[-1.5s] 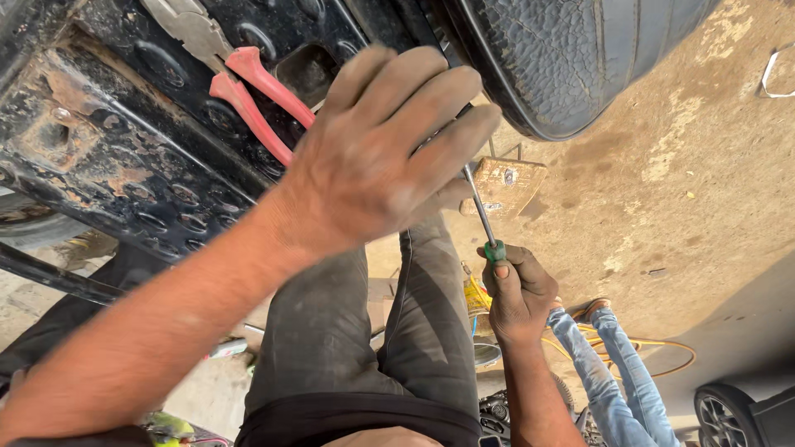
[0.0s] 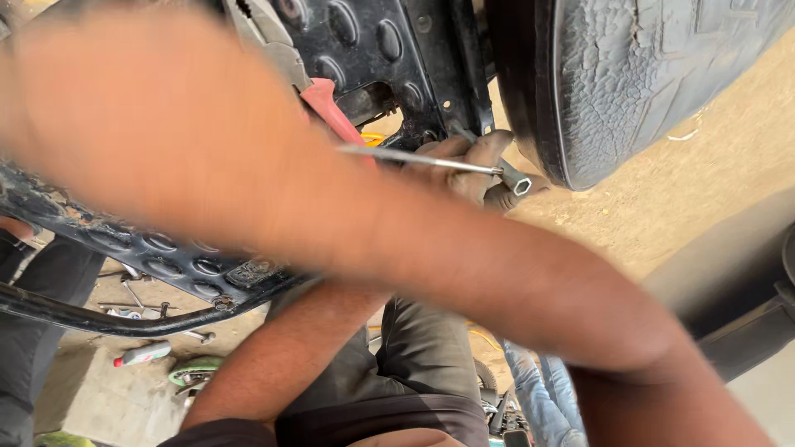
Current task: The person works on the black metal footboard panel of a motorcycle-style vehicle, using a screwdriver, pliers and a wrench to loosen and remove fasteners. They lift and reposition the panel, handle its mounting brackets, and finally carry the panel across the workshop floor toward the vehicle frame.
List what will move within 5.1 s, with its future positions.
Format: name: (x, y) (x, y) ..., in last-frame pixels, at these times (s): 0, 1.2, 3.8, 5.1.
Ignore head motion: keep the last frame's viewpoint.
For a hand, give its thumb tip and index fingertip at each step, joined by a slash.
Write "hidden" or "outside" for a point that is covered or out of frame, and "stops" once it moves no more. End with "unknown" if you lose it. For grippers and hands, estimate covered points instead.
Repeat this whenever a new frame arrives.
green-handled screwdriver: (354, 150) (407, 239) (553, 71) hidden
tubular box spanner: (509, 176) (494, 158) (550, 153) (470, 127)
left hand: (536, 189)/(509, 143) (425, 94)/(446, 79) (530, 136)/(524, 126) unknown
right hand: (34, 181)/(70, 166) (270, 354)/(288, 343) outside (490, 106)/(491, 93)

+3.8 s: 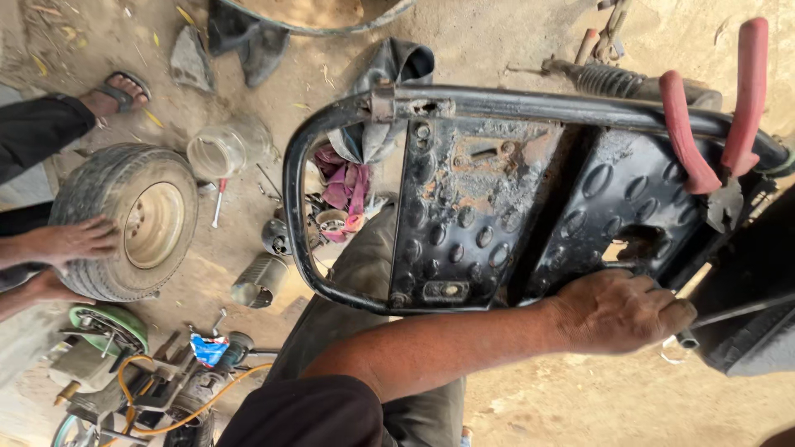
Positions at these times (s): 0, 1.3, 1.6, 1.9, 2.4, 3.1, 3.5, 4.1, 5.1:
green-handled screwdriver: (776, 302) hidden (700, 240) (611, 314) (564, 368) (640, 377) (640, 372) (672, 377) outside
tubular box spanner: (683, 338) (648, 289) (661, 303) (662, 298) (669, 297) (679, 310) (679, 310) hidden hidden
right hand: (764, 226)/(784, 224) (693, 290)/(700, 283) (742, 300)/(724, 290) (759, 295)/(765, 286) (730, 277)/(765, 237) (754, 416)/(778, 396) (643, 423)/(620, 416) (723, 441)/(671, 425) outside

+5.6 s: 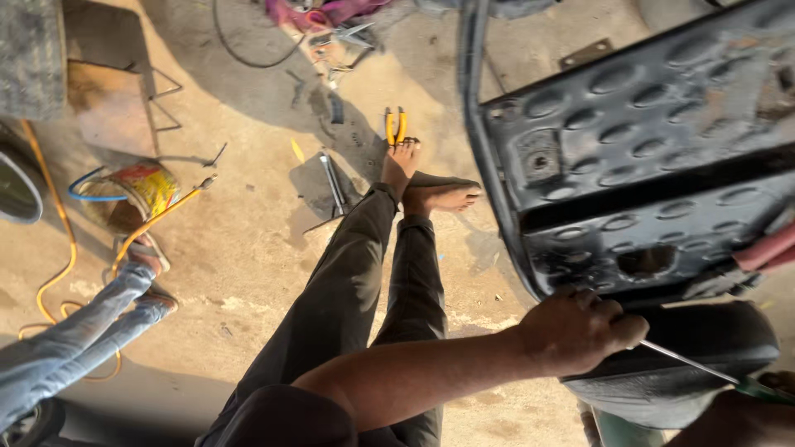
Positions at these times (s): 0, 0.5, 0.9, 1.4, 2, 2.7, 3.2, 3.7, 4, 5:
green-handled screwdriver: (720, 375) (746, 367) (768, 360) (638, 274) (710, 304) (623, 250) (716, 271) (592, 249) (609, 262) (680, 300)
tubular box spanner: hidden hidden hidden (561, 323) (494, 341) (494, 341) (494, 341) (494, 341) (494, 341) (589, 324)
left hand: (613, 336)/(639, 324) (623, 327)/(620, 314) (651, 350)/(666, 345) (652, 335)/(636, 302) (590, 342)/(577, 312) (576, 273)/(586, 268) (611, 265)/(623, 272) (613, 284)/(631, 274) (600, 313)/(622, 283) (607, 335)/(614, 279)

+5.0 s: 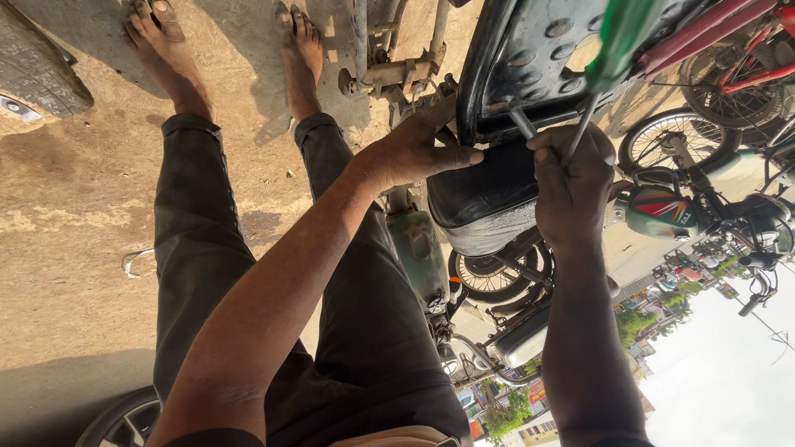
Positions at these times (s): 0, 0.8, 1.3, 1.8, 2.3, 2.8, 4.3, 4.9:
green-handled screwdriver: (593, 99) (594, 62) (595, 42) (541, 34) (498, 65) (436, 166) (433, 231) (451, 195)
tubular box spanner: (527, 128) (513, 116) hidden hidden hidden hidden (512, 136) (503, 127)
left hand: (481, 162)/(484, 102) (481, 150)/(479, 117) (480, 80)/(470, 44) (547, 42)/(542, 31) (504, 32)/(501, 28) (447, 178)/(398, 163) (420, 260)/(421, 235) (398, 184)/(401, 159)
right hand: (545, 152)/(538, 146) (538, 131)/(530, 122) (523, 112)/(521, 108) (494, 114)/(499, 113) (491, 120)/(493, 111) (520, 130)/(502, 117) (510, 143)/(512, 129) (495, 172)/(495, 130)

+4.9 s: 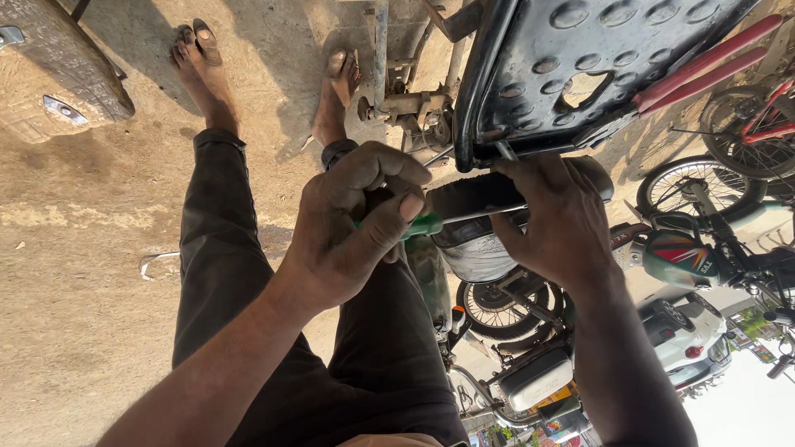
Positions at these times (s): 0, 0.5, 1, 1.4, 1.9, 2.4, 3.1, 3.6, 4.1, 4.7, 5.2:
green-handled screwdriver: (457, 219) (467, 202) (435, 265) (685, 67) (675, 66) (440, 173) (587, 142) hidden hidden hidden (610, 79)
tubular box spanner: (511, 156) (511, 162) (511, 180) (534, 169) (531, 169) (505, 148) (524, 140) hidden hidden hidden hidden
silver ring wrench: (437, 156) (438, 152) (446, 158) hidden hidden hidden (257, 141) (257, 141) (261, 138) (253, 106) (57, 96)
left hand: (404, 203)/(409, 180) (430, 177)/(437, 148) (438, 162)/(436, 159) (460, 172)/(456, 166) (462, 169)/(461, 161) (441, 148)/(439, 139) (378, 146)/(379, 143) (281, 178)/(271, 163) (283, 136)/(282, 129) (308, 138)/(303, 129) (186, 109)/(194, 69)
right hand: (503, 200)/(505, 160) (510, 171)/(512, 147) (519, 194)/(523, 178) (544, 163)/(538, 158) (537, 161)/(525, 152) (503, 171)/(495, 168) (532, 155)/(522, 160) (576, 189)/(570, 189) unknown

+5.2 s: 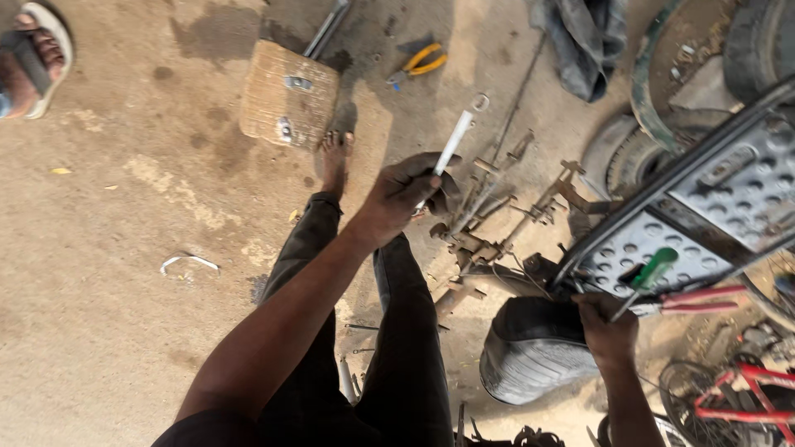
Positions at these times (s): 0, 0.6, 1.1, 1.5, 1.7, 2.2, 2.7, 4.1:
green-handled screwdriver: (637, 292) (624, 305) (626, 327) (627, 333) (619, 333) (554, 263) (494, 302) (493, 377)
tubular box spanner: hidden (576, 296) (576, 304) (577, 308) (575, 306) (570, 299) (566, 293) (571, 326)
silver ring wrench: (450, 149) (500, 163) (493, 254) (538, 277) (540, 278) hidden hidden hidden
left hand: (437, 179)/(452, 165) (479, 186)/(485, 181) (484, 266)/(512, 238) (552, 298)/(568, 283) (545, 301)/(558, 288) (556, 305)/(551, 291) (561, 297)/(565, 292) (554, 309)/(557, 292)
right hand: (585, 304)/(580, 297) (581, 309)/(574, 303) (582, 319)/(577, 317) (583, 323)/(575, 319) (579, 322)/(572, 319) (565, 301)/(560, 302) (564, 314)/(561, 310) (581, 353)/(571, 341)

